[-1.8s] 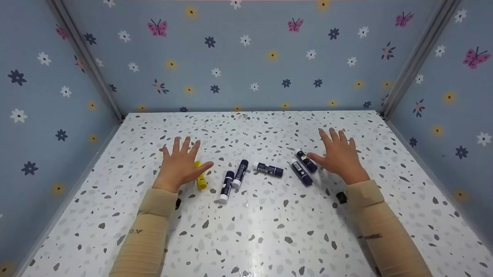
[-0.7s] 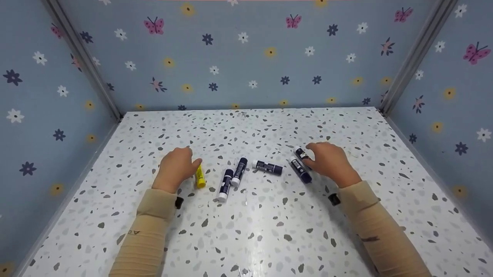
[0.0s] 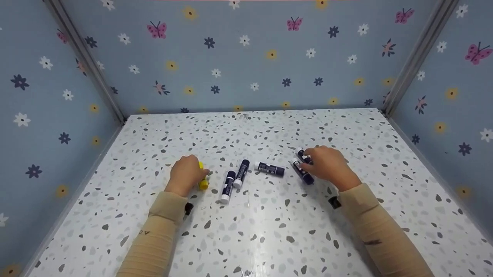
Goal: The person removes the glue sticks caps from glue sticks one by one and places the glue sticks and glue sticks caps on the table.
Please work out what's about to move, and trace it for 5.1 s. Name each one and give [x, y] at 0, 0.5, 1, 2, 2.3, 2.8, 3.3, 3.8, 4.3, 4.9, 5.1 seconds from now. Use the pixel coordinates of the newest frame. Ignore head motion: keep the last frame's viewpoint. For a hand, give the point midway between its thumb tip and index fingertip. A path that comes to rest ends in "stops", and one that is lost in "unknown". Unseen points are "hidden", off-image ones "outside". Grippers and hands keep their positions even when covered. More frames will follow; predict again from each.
yellow glue stick: [203, 182] [204, 182] [202, 171] [232, 154] [246, 155] [261, 158] [265, 159] [263, 156] [264, 158] [255, 154] [251, 155]
yellow glue stick cap: [201, 165] [202, 166] [203, 160] [242, 152] [256, 154] [271, 157] [275, 159] [275, 156] [273, 158] [283, 153] [286, 152]
left hand: [198, 169] [199, 172] [200, 166] [223, 154] [235, 152] [250, 153] [254, 155] [256, 153] [254, 155] [243, 155] [239, 154]
right hand: [297, 156] [296, 157] [297, 151] [281, 146] [274, 149] [268, 155] [267, 158] [266, 156] [263, 157] [273, 153] [276, 153]

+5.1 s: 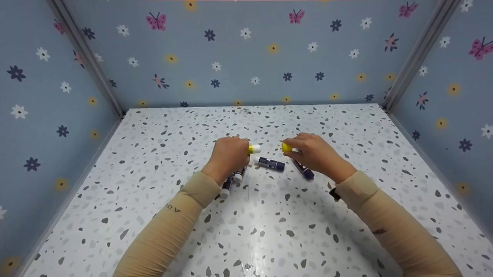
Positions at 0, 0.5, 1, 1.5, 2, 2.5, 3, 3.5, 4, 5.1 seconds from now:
yellow glue stick: [252, 149] [250, 150] [242, 151] [237, 153] [237, 156] [237, 161] [239, 163] [240, 174] [246, 196] [249, 207]
yellow glue stick cap: [287, 147] [287, 147] [283, 159] [280, 183] [281, 202] [284, 212] stops
left hand: [239, 148] [238, 150] [239, 146] [233, 154] [233, 158] [234, 161] [237, 163] [239, 173] [243, 195] [244, 206]
right hand: [277, 147] [279, 146] [277, 158] [275, 181] [276, 199] [280, 212] stops

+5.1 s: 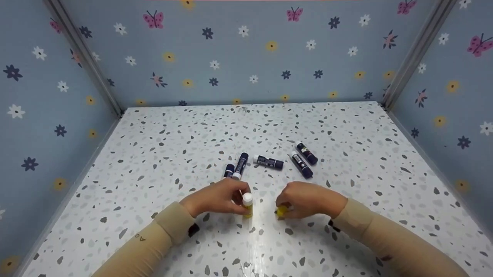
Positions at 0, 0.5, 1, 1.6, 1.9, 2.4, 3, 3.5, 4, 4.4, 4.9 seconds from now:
dark blue glue stick: [265, 162] [265, 162] [265, 162] [265, 162] [265, 161] [264, 161] [263, 147] [262, 142] stops
dark blue glue stick cap: [279, 165] [279, 165] [279, 165] [279, 165] [278, 164] [277, 162] [278, 147] [273, 141] stops
left hand: [243, 205] [239, 197] [236, 167] [238, 157] [240, 157] [240, 154] [248, 144] [253, 142] [251, 139] stops
right hand: [277, 212] [275, 203] [269, 170] [269, 162] [270, 163] [271, 164] [272, 149] [268, 143] [263, 144] stops

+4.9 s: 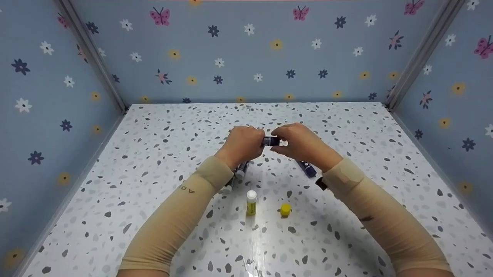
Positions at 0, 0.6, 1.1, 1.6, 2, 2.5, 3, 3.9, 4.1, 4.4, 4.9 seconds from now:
dark blue glue stick: [265, 141] [265, 143] [266, 143] [266, 144] [265, 145] [252, 142] [251, 141] [241, 141] [242, 142] stops
dark blue glue stick cap: [275, 141] [275, 143] [276, 143] [277, 144] [279, 145] [293, 141] [290, 142] [282, 171] [282, 178] [282, 186] [284, 190]
left hand: [253, 139] [253, 141] [254, 142] [254, 144] [251, 144] [238, 143] [239, 143] [242, 144] [244, 145] [243, 147] [241, 148]
right hand: [266, 141] [265, 143] [266, 144] [267, 145] [270, 145] [283, 141] [282, 142] [275, 170] [275, 177] [276, 185] [279, 190]

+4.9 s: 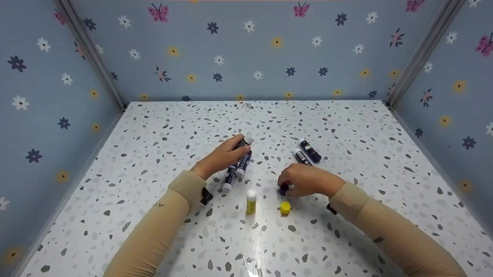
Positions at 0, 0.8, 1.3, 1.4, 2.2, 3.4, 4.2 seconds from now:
dark blue glue stick: [243, 144] [246, 151] [249, 163] [249, 167] [249, 178] stops
left hand: [241, 146] [244, 151] [244, 165] [246, 170] [246, 181] [227, 161] [228, 179]
right hand: [279, 188] [279, 188] [278, 189] [279, 189] [278, 189] [277, 177] [276, 173]

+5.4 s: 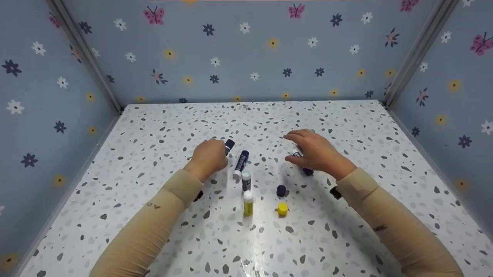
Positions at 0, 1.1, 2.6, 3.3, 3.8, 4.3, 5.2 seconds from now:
dark blue glue stick: [226, 152] [251, 136] [262, 137] [261, 138] [260, 139] [260, 141] [260, 144]
dark blue glue stick cap: [230, 144] [261, 135] [272, 137] [271, 137] [271, 138] [270, 140] [271, 143]
left hand: [216, 156] [238, 133] [254, 131] [250, 136] [249, 137] [249, 140] [249, 144]
right hand: [279, 144] [268, 132] [263, 136] [261, 137] [261, 139] [261, 141] [263, 146]

